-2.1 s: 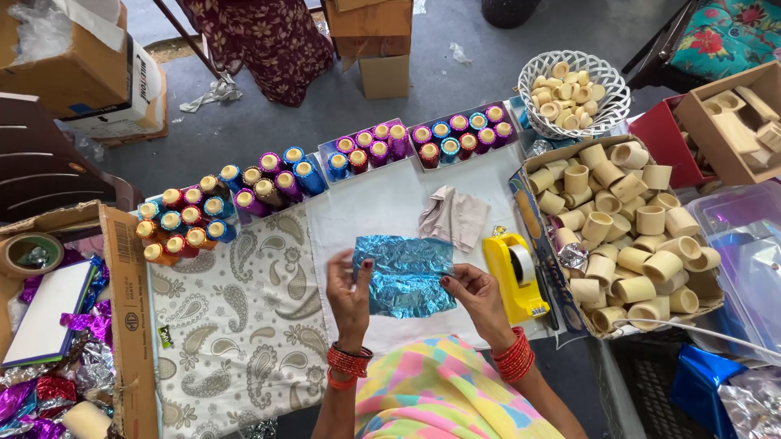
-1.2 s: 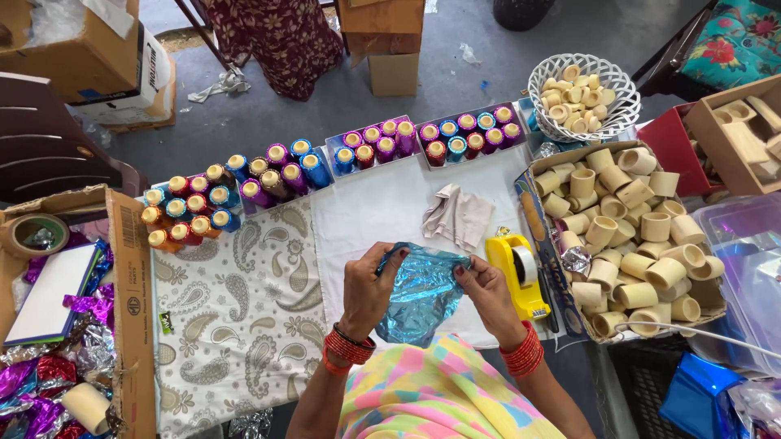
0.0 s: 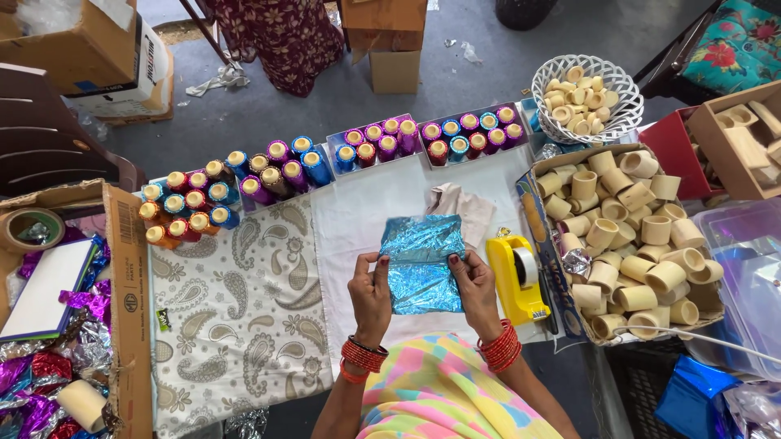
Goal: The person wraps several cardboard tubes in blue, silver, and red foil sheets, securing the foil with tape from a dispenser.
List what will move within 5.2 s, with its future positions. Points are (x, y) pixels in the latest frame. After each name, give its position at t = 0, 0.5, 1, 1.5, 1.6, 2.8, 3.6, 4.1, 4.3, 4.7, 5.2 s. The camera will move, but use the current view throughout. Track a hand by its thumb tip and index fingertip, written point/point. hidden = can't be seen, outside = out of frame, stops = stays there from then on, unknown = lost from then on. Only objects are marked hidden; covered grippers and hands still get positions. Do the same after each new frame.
blue foil sheet with silver back: (422, 263) (404, 248) (386, 301) (398, 281) (399, 281) (407, 274) (402, 273) (402, 271) (403, 271) (408, 275) (398, 278)
short cardboard tube: hidden (435, 274) (435, 274) (432, 270) (432, 271) (412, 289) (409, 285) (410, 286) (410, 285) (402, 288) (404, 284)
left hand: (385, 257)/(386, 263) (344, 249)/(345, 251) (354, 272)/(370, 257) (381, 278)/(375, 275) (381, 279)/(375, 275) (408, 306)/(408, 282) (404, 295)/(400, 277) (409, 296)/(406, 278) (405, 296)/(405, 277) (406, 292)/(401, 272) (408, 301)/(412, 293)
right hand: (453, 258)/(447, 258) (435, 236)/(431, 230) (415, 314)/(397, 315) (436, 286)/(429, 259) (435, 287)/(430, 258) (414, 288)/(423, 284) (421, 307)/(417, 303) (419, 306)/(413, 300) (415, 303)/(412, 296) (413, 298)/(410, 293) (410, 286)/(408, 274)

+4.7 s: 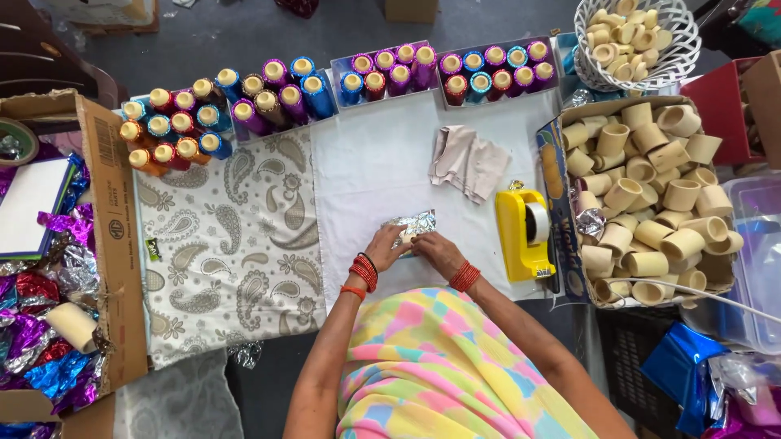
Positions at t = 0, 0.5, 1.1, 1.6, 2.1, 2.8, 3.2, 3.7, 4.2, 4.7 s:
blue foil sheet with silver back: (412, 228) (403, 230) (409, 242) (413, 244) (413, 249) (409, 249) (410, 249) (410, 250) (398, 245) (391, 249)
short cardboard tube: (408, 241) (410, 237) (410, 241) (409, 244) (409, 247) (408, 249) (409, 248) (409, 250) (401, 250) (388, 250)
left hand: (409, 245)/(405, 224) (412, 255)/(416, 247) (407, 256)/(404, 246) (408, 250)/(405, 250) (406, 249)/(405, 246) (408, 253)/(405, 251) (407, 255)/(405, 250) (407, 255)/(402, 249) (379, 259)/(366, 245) (325, 307)/(317, 301)
right hand: (416, 252)/(414, 246) (413, 240)/(413, 227) (413, 248)/(410, 230) (415, 223)/(414, 212) (412, 232)/(410, 230) (426, 256)/(415, 247) (423, 258)/(413, 249) (417, 257)/(414, 248) (415, 256)/(409, 238) (405, 261)/(387, 236)

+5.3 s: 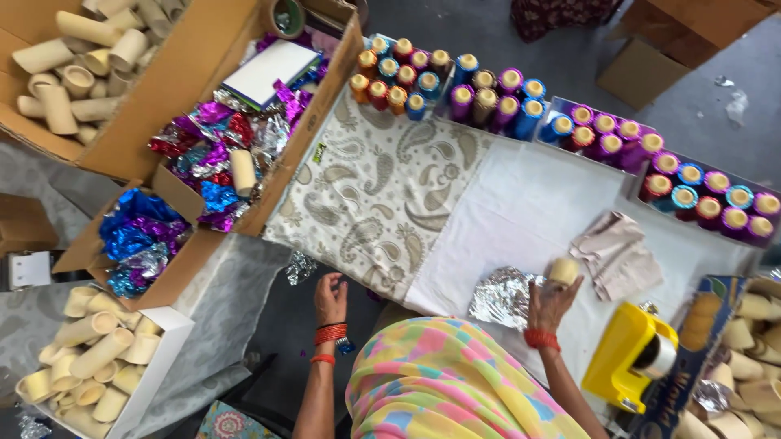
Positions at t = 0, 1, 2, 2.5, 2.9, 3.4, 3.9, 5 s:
blue foil sheet with silver back: (505, 296) (514, 307) (513, 273) (552, 239) (504, 221) (487, 183) (344, 139) hidden
red foil sheet with silver back: (238, 129) (247, 132) (461, 224) (531, 256) (505, 253) (509, 303) (516, 310) (517, 313)
left hand: (344, 282)/(339, 275) (253, 160)/(251, 156) (429, 220)/(433, 200) (497, 266)/(503, 256) (482, 239)/(473, 221) (467, 228)/(488, 202) (350, 159)/(343, 156) unknown
right hand: (534, 281)/(583, 276) (512, 322)/(534, 306) (509, 284)/(514, 269) (541, 267)/(526, 253) (504, 273)/(497, 267) (511, 321)/(502, 319) (518, 329)/(510, 328) (520, 325)/(513, 325)

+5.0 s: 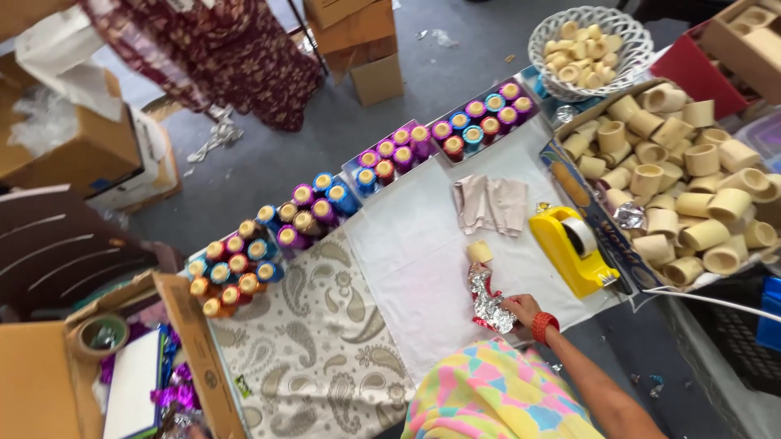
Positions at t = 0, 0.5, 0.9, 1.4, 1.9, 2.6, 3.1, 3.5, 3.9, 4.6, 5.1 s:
red foil sheet with silver back: (488, 301) (486, 296) (484, 289) (468, 273) (485, 272) (500, 259) (503, 251) (515, 274) (518, 279) (519, 293) (514, 307)
right hand: (501, 302)/(498, 306) (499, 297)/(498, 302) (498, 292)/(496, 298) (487, 285)/(485, 282) (502, 275)/(500, 263) (526, 225)/(527, 225) (498, 254)/(537, 214) (516, 239)/(514, 226) (516, 240)/(514, 231) (520, 266)/(513, 255) (520, 263)/(518, 255)

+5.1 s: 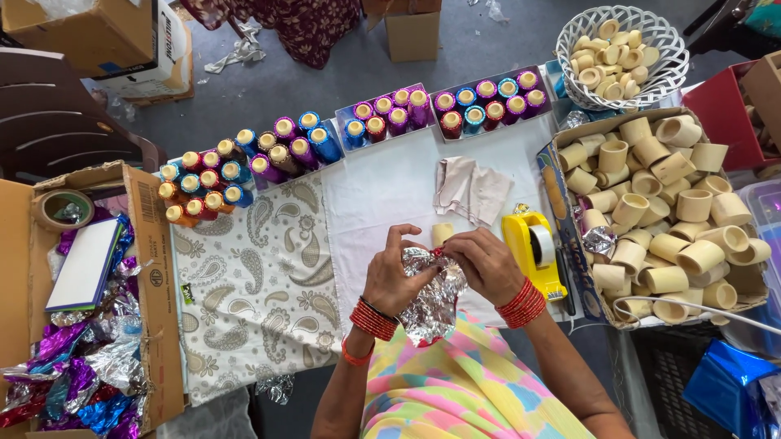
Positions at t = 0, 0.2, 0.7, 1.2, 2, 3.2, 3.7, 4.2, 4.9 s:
red foil sheet with silver back: (430, 295) (429, 290) (434, 283) (437, 287) (435, 272) (442, 243) (449, 238) (420, 228) (433, 240)
left hand: (440, 270)/(413, 230) (428, 268)/(415, 234) (427, 258)/(425, 246) (434, 264)/(438, 249) (423, 265)/(432, 260) (455, 260)/(448, 255) (466, 254)/(458, 243) (438, 244)/(435, 236) (457, 266)/(458, 256)
right hand: (450, 255)/(449, 245) (459, 249)/(456, 243) (459, 247)/(459, 229) (461, 252)/(455, 244) (456, 274)/(453, 262) (466, 279)/(472, 270) (486, 257)/(483, 254) (494, 250)/(491, 249) (483, 245)/(488, 237)

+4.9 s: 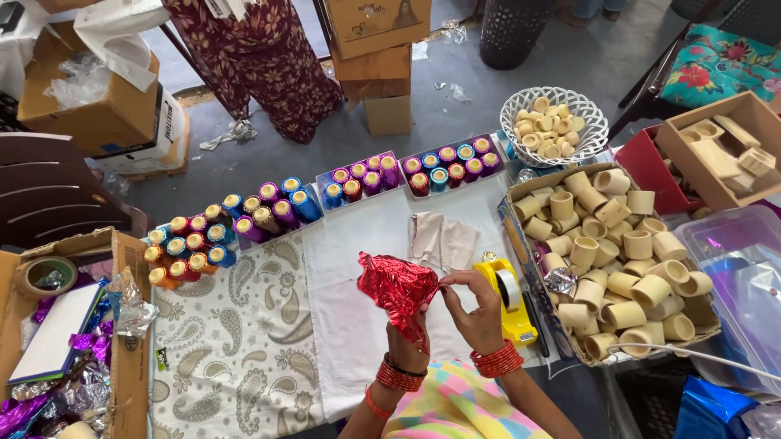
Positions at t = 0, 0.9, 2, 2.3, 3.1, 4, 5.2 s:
red foil sheet with silver back: (399, 288) (376, 278) (385, 276) (402, 297) (406, 249) (418, 249) (449, 295)
left hand: (424, 313)/(424, 303) (413, 297)/(409, 286) (384, 297)/(387, 279) (424, 286)/(415, 276) (381, 287)/(377, 281) (410, 303)/(403, 269) (383, 288)/(394, 289)
right hand: (444, 289)/(448, 282) (455, 280)/(449, 278) (475, 270)/(469, 269) (458, 286)/(453, 284) (477, 284)/(471, 281) (542, 283)/(509, 264) (527, 292)/(508, 278)

